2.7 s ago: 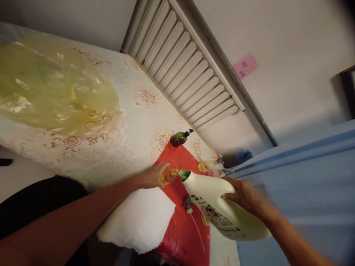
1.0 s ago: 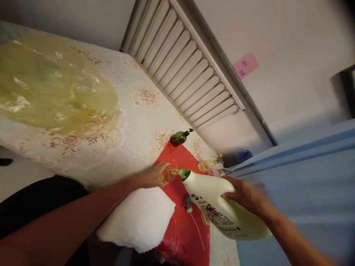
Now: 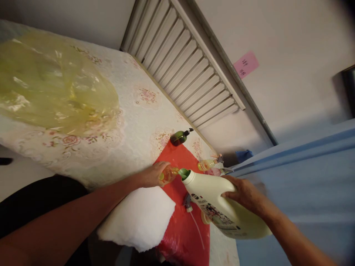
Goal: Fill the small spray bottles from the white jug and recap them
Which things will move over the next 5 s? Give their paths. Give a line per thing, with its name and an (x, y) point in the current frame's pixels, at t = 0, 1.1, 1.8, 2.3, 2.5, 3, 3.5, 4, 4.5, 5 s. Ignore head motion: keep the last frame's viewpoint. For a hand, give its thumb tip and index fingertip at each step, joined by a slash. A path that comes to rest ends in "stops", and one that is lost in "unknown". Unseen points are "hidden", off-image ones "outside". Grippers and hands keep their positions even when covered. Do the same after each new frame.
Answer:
white jug with green spout: (222, 205) (222, 205) (222, 205) (221, 206) (218, 208) (211, 210) (213, 177) (204, 162) (201, 162) (200, 161)
right hand: (224, 193)/(218, 181) (224, 192)/(218, 180) (225, 192)/(218, 181) (223, 194)/(218, 181) (220, 196)/(216, 184) (214, 201)/(211, 188) (222, 178)/(223, 178) (209, 169)/(212, 166) (203, 171)/(205, 170) (201, 194)/(201, 193)

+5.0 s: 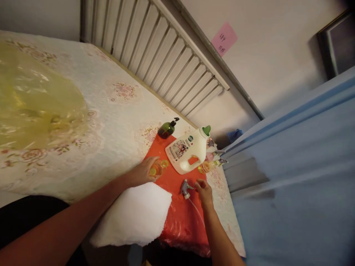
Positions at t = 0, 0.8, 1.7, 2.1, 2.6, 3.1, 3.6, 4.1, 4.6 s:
gray trigger spray head with tube: (186, 188) (189, 182) (203, 151) (179, 158) (175, 159) stops
right hand: (195, 181)/(195, 180) (188, 190)/(188, 190) (192, 157)/(194, 152) (171, 164)/(172, 159) (167, 164)/(166, 161) (166, 165)/(165, 162) (163, 165)/(165, 163) (165, 163)/(170, 164) (164, 165)/(166, 163)

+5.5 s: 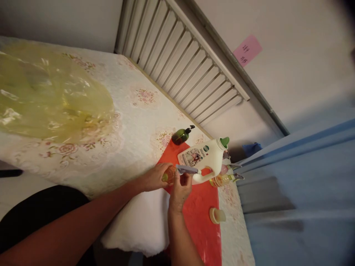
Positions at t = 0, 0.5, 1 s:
right hand: (178, 171)/(181, 172) (194, 182)/(197, 179) (193, 179)/(191, 178)

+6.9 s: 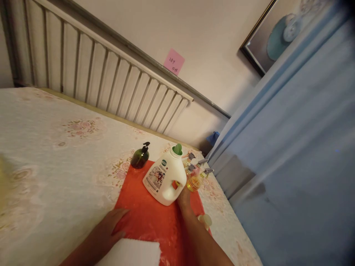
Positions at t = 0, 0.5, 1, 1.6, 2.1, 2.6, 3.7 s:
dark green pump bottle: (140, 157) (140, 157) (140, 157) (138, 160) (136, 160) (129, 148) (139, 216)
left hand: (120, 229)/(127, 211) (119, 230)/(127, 212) (119, 223)/(127, 207) (114, 226)/(124, 209) (115, 227)/(123, 211) (113, 221)/(120, 205) (126, 252)/(135, 208)

